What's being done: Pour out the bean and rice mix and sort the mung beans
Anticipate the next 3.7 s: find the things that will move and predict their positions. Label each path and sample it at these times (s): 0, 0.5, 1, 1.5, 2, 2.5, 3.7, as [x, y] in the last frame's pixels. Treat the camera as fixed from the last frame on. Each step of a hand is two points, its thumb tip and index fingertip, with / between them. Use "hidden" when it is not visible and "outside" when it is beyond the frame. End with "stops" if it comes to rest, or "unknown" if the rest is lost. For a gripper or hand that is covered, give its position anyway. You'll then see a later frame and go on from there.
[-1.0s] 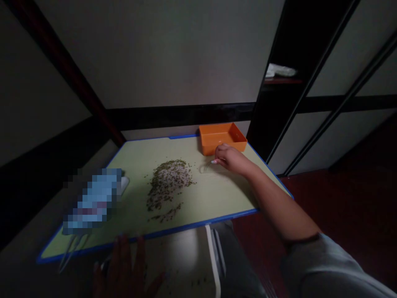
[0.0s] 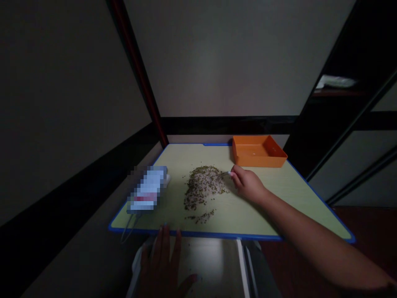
clear plastic protractor: [228, 178] [219, 196] [221, 197] [221, 199] [224, 200] stops
right hand: [229, 173]/[230, 179] [219, 189]/[226, 193] [219, 190]/[227, 194] [218, 191]/[225, 195] [221, 192]/[230, 197] stops

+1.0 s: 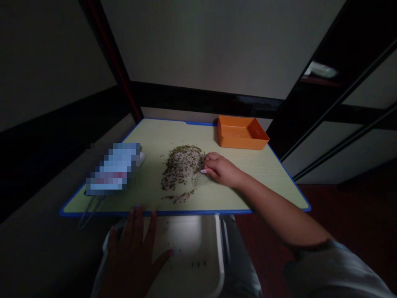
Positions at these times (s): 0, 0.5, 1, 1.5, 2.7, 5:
clear plastic protractor: [202, 178] [201, 180] [205, 181] [205, 183] [205, 183] [214, 190]
right hand: [200, 171]/[208, 175] [199, 172]/[206, 176] [202, 173]/[211, 178] [203, 176]/[212, 180] [203, 176]/[211, 180] [219, 188]/[223, 194]

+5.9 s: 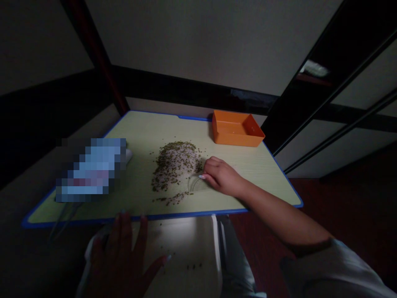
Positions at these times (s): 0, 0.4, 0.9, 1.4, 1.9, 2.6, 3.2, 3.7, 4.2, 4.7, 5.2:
clear plastic protractor: [198, 183] [199, 187] [199, 197] [199, 201] [198, 186] [190, 191] [201, 188] [206, 179] [213, 177] [214, 181] [214, 189]
left hand: [164, 255]/[145, 220] [163, 255]/[144, 220] [163, 255]/[145, 221] [150, 251]/[146, 220] [153, 250]/[146, 220] [155, 250]/[146, 220] stops
right hand: [200, 176]/[205, 180] [198, 181]/[205, 184] [197, 189]/[208, 194] [197, 191]/[211, 195] [200, 179]/[215, 186] [191, 184]/[200, 196] [205, 180]/[210, 191] [214, 171]/[222, 181] [213, 171]/[220, 175] [213, 174]/[219, 179] [212, 180]/[221, 186]

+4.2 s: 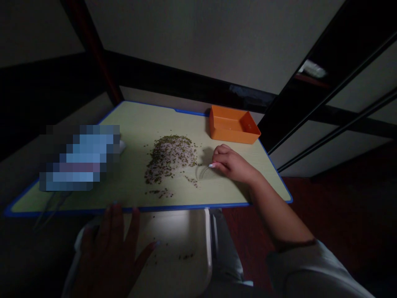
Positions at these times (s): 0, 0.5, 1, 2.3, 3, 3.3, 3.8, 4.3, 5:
clear plastic protractor: [207, 171] [208, 176] [208, 184] [199, 189] [211, 191] [214, 191] [222, 183] stops
right hand: [208, 166]/[215, 170] [208, 169]/[214, 174] [206, 175]/[215, 181] [206, 183]/[215, 196] [217, 182]/[223, 195] [220, 184]/[226, 196] [227, 172]/[232, 184] [233, 171]/[240, 182] [231, 172]/[238, 185]

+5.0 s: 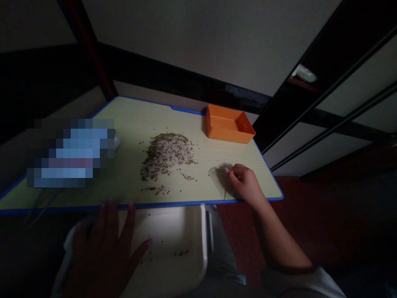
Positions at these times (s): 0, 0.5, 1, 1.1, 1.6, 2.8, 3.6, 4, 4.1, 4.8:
clear plastic protractor: [220, 179] [227, 171] [215, 178] [213, 181] [209, 183] [189, 190] [210, 171] [198, 167] [194, 165] [184, 177]
right hand: [226, 170]/[233, 182] [230, 162]/[234, 172] [220, 169]/[227, 179] [217, 171]/[224, 181] [213, 175]/[222, 186] [192, 183]/[207, 189] [216, 163]/[222, 172] [200, 161]/[206, 165] [194, 159]/[201, 163] [179, 171]/[190, 171]

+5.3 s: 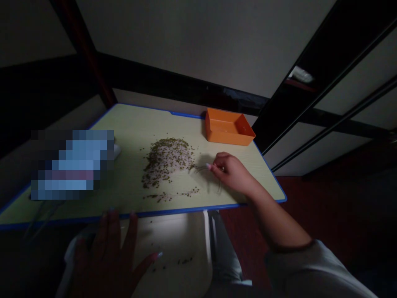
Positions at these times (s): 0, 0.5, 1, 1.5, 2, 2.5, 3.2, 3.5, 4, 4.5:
clear plastic protractor: [205, 175] [209, 188] [206, 188] [208, 189] [227, 180] [223, 180] [203, 192] [203, 191] [204, 195] [220, 188]
right hand: [208, 166]/[216, 178] [214, 179]/[221, 194] [212, 180]/[220, 195] [214, 180]/[222, 194] [233, 172]/[237, 183] [231, 171]/[236, 185] [212, 182]/[217, 199] [214, 183]/[219, 200] [214, 186]/[216, 201] [227, 179]/[230, 193]

